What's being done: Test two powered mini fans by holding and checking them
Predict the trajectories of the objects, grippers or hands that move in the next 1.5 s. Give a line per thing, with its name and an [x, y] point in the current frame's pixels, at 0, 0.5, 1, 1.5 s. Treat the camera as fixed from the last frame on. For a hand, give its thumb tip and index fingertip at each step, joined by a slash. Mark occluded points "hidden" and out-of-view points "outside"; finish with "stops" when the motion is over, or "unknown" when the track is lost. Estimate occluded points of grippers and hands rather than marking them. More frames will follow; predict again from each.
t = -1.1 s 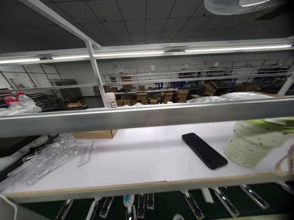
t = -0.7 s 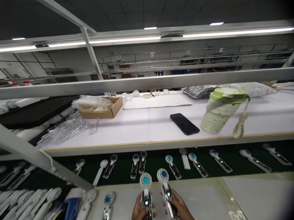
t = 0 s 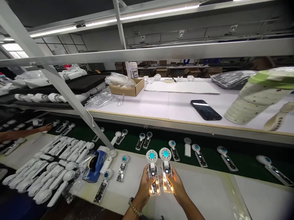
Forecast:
left hand: [156, 174]/[152, 164] [153, 176]/[150, 165] [152, 178]/[150, 166] [157, 180]/[152, 165]
right hand: [167, 171]/[167, 162] [163, 174]/[163, 165] [163, 177]/[162, 167] [165, 179]/[165, 167]

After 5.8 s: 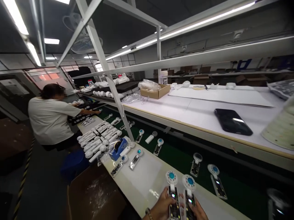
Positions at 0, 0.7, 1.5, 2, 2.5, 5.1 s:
white mini fan with blue center: [173, 194] [177, 197] [173, 196] [165, 184] [146, 156] hidden
white mini fan with blue center: [190, 197] [192, 202] [187, 201] [179, 192] [153, 161] hidden
white mini fan with blue center: [280, 205] [280, 205] [280, 205] [280, 205] [280, 205] outside
left hand: [176, 203]/[175, 189] [177, 206]/[175, 189] [174, 208]/[174, 189] [169, 200]/[168, 185] [147, 165]/[143, 167] unknown
right hand: [190, 200]/[187, 191] [190, 206]/[189, 190] [185, 206]/[187, 191] [179, 199]/[179, 188] [153, 167]/[155, 167] outside

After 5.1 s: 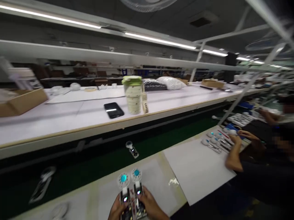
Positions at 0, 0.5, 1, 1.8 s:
white mini fan with blue center: hidden [115, 209] [107, 217] [101, 219]
white mini fan with blue center: [139, 191] [131, 200] [124, 204] [117, 203]
right hand: [137, 194]/[135, 187] [132, 202]/[130, 191] [126, 210]/[125, 194] [120, 208]/[118, 196]

